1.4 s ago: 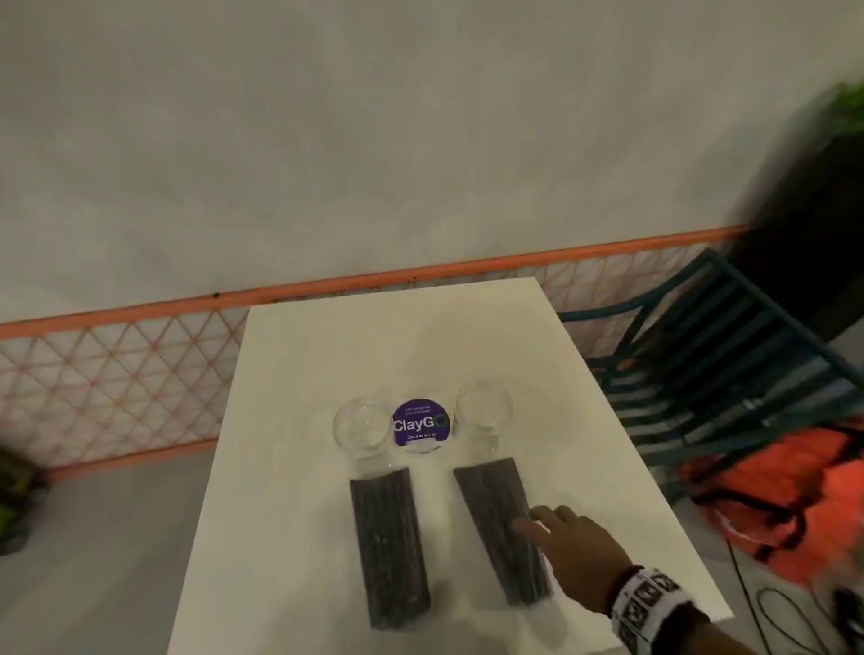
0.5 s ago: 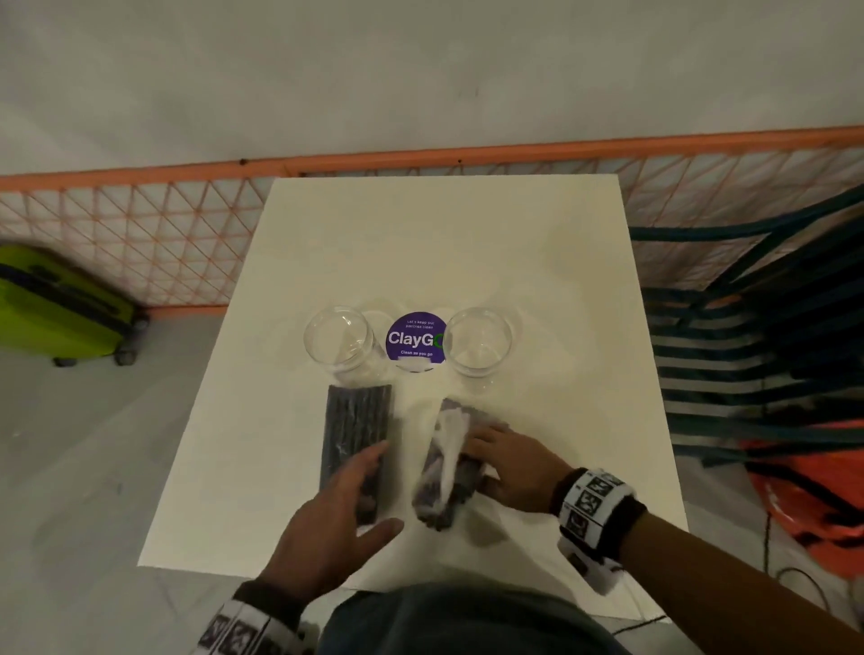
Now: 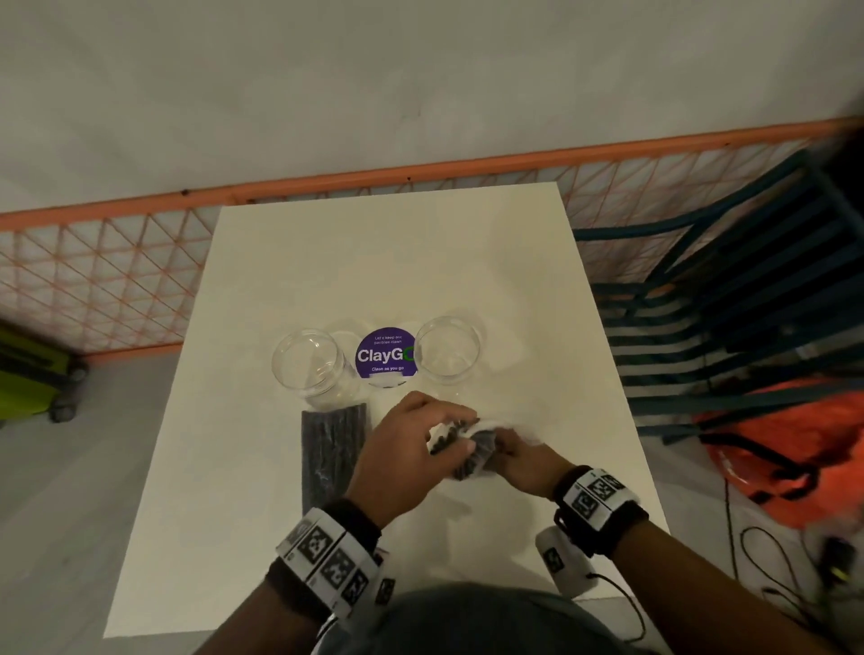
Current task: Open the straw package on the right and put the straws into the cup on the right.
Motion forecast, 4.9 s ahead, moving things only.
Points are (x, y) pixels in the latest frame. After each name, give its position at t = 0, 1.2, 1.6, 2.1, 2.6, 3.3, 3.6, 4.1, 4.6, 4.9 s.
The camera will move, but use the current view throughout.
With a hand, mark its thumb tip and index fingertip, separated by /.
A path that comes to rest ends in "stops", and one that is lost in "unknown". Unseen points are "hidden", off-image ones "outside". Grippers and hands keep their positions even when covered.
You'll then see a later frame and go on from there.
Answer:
bundle of thin black straws: (467, 450) (441, 442) (461, 455) (450, 446) (454, 438) (467, 454) (464, 438) (459, 449) (465, 459) (464, 458)
clear plastic straw bag: (467, 450) (438, 423) (462, 429) (452, 448) (445, 465) (471, 468) (471, 448) (462, 457) stops
left hand: (469, 444)/(472, 416) (457, 392)/(461, 387) (463, 430)/(454, 363) (445, 464)/(441, 438) (450, 472)/(442, 430) (473, 467)/(473, 437) (486, 475)/(470, 420) (470, 480)/(456, 414) (471, 489)/(460, 428) (471, 481)/(462, 436)
right hand: (471, 454)/(460, 448) (473, 471)/(472, 397) (446, 460)/(457, 420) (451, 470)/(455, 415) (451, 472)/(457, 417) (468, 477)/(469, 436) (475, 462)/(472, 418) (459, 478)/(460, 420) (456, 484)/(460, 450) (456, 493)/(463, 431)

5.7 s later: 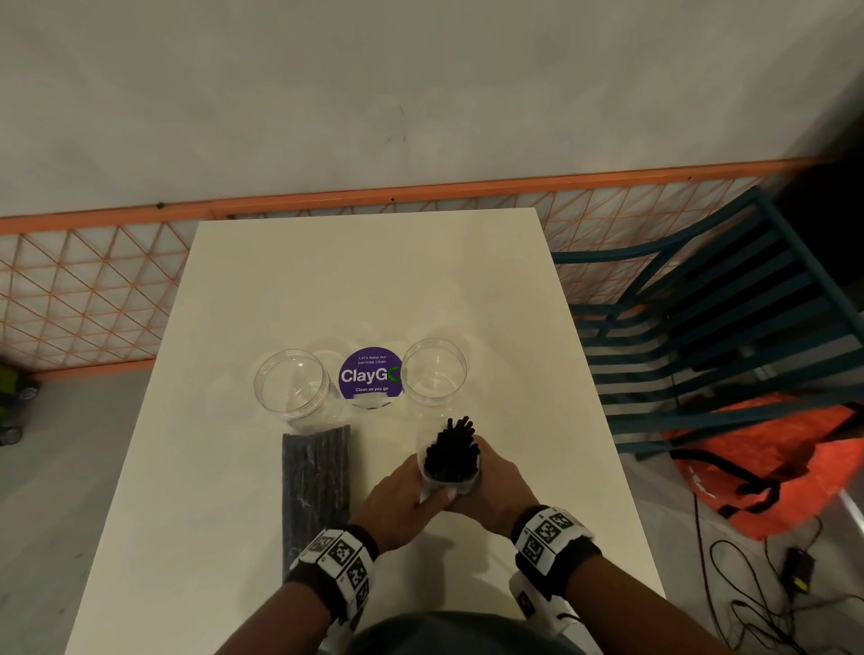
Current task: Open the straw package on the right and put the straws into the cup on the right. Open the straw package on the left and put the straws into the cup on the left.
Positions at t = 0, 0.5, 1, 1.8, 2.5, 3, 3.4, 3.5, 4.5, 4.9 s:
bundle of thin black straws: (452, 455) (459, 432) (427, 444) (455, 289) (448, 351) (443, 358) stops
bundle of thick black straws: (315, 492) (315, 492) (315, 492) (315, 492) (315, 492) (315, 492) (315, 492) (315, 492) (315, 492) (172, 558)
clear plastic straw bag: (448, 473) (455, 440) (427, 445) (468, 247) (474, 273) (609, 219) (547, 305) (452, 386) (472, 484) hidden
clear plastic straw bag: (315, 492) (315, 492) (315, 492) (315, 492) (315, 492) (315, 492) (315, 492) (315, 492) (315, 492) (172, 558)
left hand: (459, 491)/(453, 455) (460, 512)/(438, 429) (442, 481)/(447, 445) (422, 283)/(442, 279) (437, 329)/(437, 302) (379, 354)/(385, 341) (403, 423)/(398, 392) (405, 432)/(402, 404) (312, 527)/(264, 506) (326, 534)/(312, 550)
right hand: (437, 495)/(448, 439) (433, 458)/(431, 446) (437, 447)/(395, 413) (425, 305)/(436, 284) (427, 338)/(452, 306) (615, 232)/(582, 225) (527, 398)/(509, 392) (488, 454)/(483, 446) (455, 498)/(440, 465) (375, 555)/(342, 506)

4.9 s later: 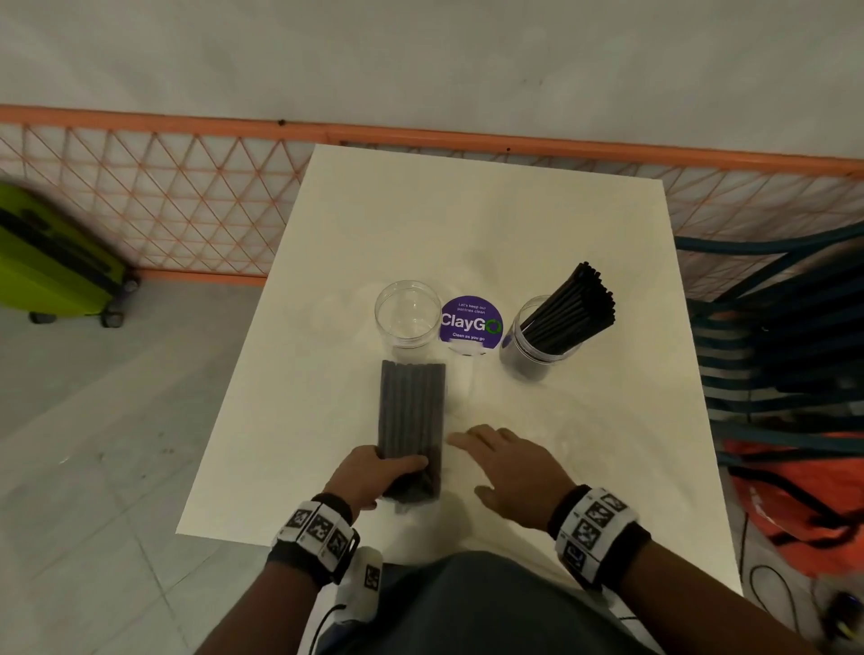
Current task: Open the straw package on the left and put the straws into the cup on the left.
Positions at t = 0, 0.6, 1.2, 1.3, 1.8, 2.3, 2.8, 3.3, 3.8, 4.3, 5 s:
bundle of thick black straws: (410, 429) (405, 410) (359, 448) (377, 445) (412, 437) (408, 451) (416, 439) (414, 441) (403, 418) (414, 410) (406, 408)
clear plastic straw bag: (410, 429) (403, 416) (352, 439) (367, 431) (402, 434) (401, 440) (416, 420) (408, 424) (402, 444) (398, 415) (406, 405)
left hand: (426, 458)/(405, 470) (411, 406)/(402, 425) (399, 381)/(382, 394) (406, 375)/(391, 387) (412, 377)/(402, 379) (427, 382)/(430, 373) (416, 365)/(386, 278) (425, 436)/(410, 401) (409, 433)/(401, 393) (444, 446)/(413, 406) (438, 439)/(418, 398)
right hand: (473, 487)/(448, 436) (418, 439)/(434, 388) (475, 405)/(482, 374) (438, 459)/(450, 388) (486, 406)/(482, 363) (425, 461)/(438, 384) (412, 430)/(428, 381) (424, 444)/(434, 383) (426, 456)/(424, 386) (438, 433)/(430, 411) (416, 447)/(422, 381)

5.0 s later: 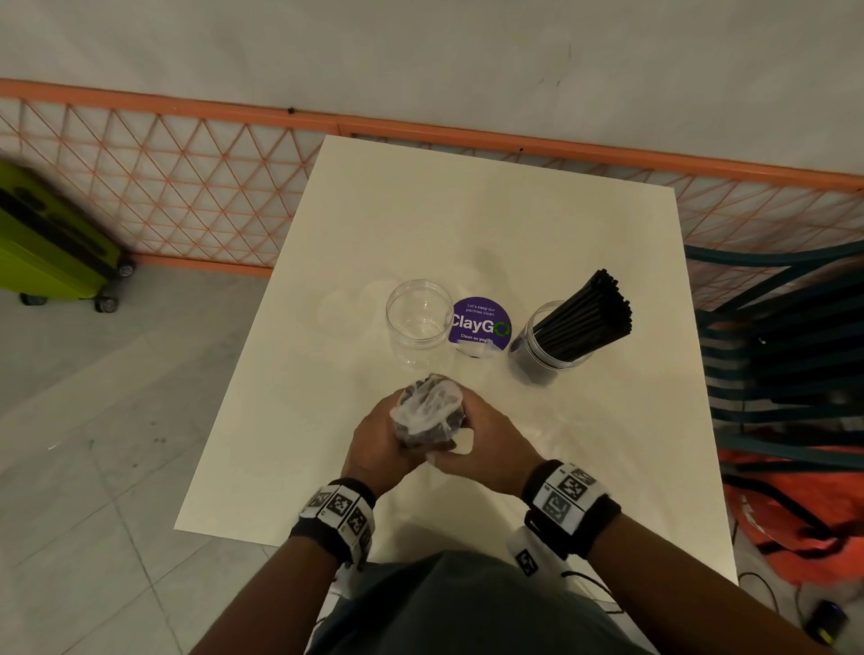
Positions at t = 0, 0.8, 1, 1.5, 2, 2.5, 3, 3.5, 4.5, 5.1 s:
bundle of thick black straws: (428, 415) (434, 411) (444, 408) (435, 402) (411, 406) (420, 407) (381, 261) (454, 238) (429, 296) (434, 298)
clear plastic straw bag: (428, 412) (434, 424) (441, 427) (430, 418) (410, 406) (415, 421) (366, 264) (467, 213) (458, 228) (653, 144)
left hand: (448, 443)/(429, 401) (441, 450)/(431, 410) (452, 446)/(439, 407) (447, 451)/(430, 422) (428, 433)/(437, 407) (434, 405)/(436, 369) (316, 174)/(399, 241) (410, 258)/(434, 218) (423, 298)/(411, 222) (450, 336)/(406, 254)
right hand: (427, 451)/(434, 384) (446, 443)/(448, 424) (444, 443)/(445, 420) (437, 449)/(449, 446) (460, 444)/(465, 397) (417, 379)/(374, 365) (389, 290)/(399, 230) (418, 247)/(450, 219) (458, 250)/(464, 239) (681, 155)/(650, 163)

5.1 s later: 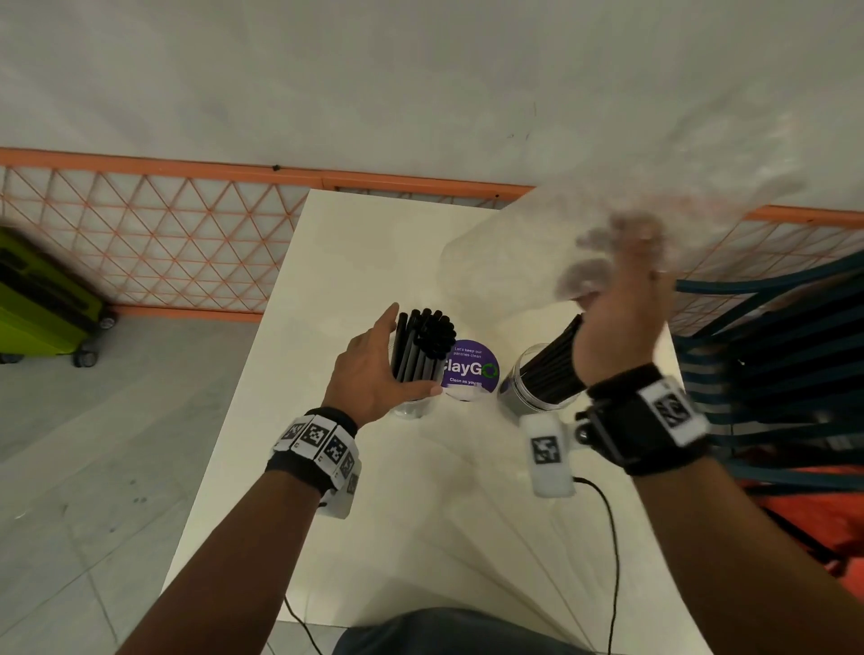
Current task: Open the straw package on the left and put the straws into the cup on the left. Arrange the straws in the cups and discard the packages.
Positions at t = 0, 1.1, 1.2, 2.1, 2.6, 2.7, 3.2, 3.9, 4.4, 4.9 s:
bundle of thin black straws: (553, 370) (553, 370) (553, 370) (553, 370) (553, 370) (553, 370) (553, 370) (576, 358) (575, 360) (579, 353)
bundle of thick black straws: (421, 348) (431, 343) (430, 346) (419, 328) (411, 338) (412, 337) (417, 347) stops
clear plastic straw bag: (614, 223) (540, 515) stops
left hand: (440, 387)/(392, 307) (470, 379)/(421, 309) (460, 372)/(416, 304) (440, 356)/(417, 304) (434, 361)/(411, 313) (433, 362)/(412, 315) (466, 358)/(400, 301) (609, 393)/(569, 324) (601, 378)/(586, 347) (599, 382)/(580, 341)
right hand: (642, 222)/(615, 228) (502, 412)/(504, 376) (456, 369)/(473, 314) (401, 335)/(427, 292) (391, 352)/(418, 297) (393, 351)/(418, 297) (547, 319)/(553, 289) (600, 325)/(582, 312) (578, 336)/(581, 308) (574, 345)/(590, 311)

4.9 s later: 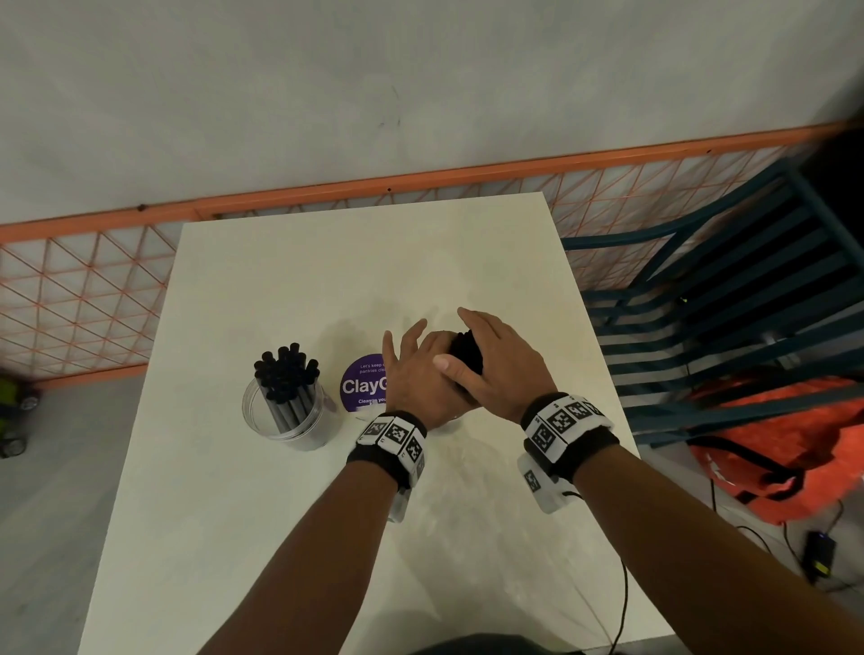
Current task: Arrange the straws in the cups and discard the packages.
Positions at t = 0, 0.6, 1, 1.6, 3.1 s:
left hand: (487, 383)/(466, 341) (490, 408)/(423, 309) (456, 565)/(441, 483) (494, 491)/(524, 499) unknown
right hand: (442, 355)/(463, 309) (538, 393)/(546, 370) (489, 536)/(476, 476) (482, 593)/(499, 497) unknown

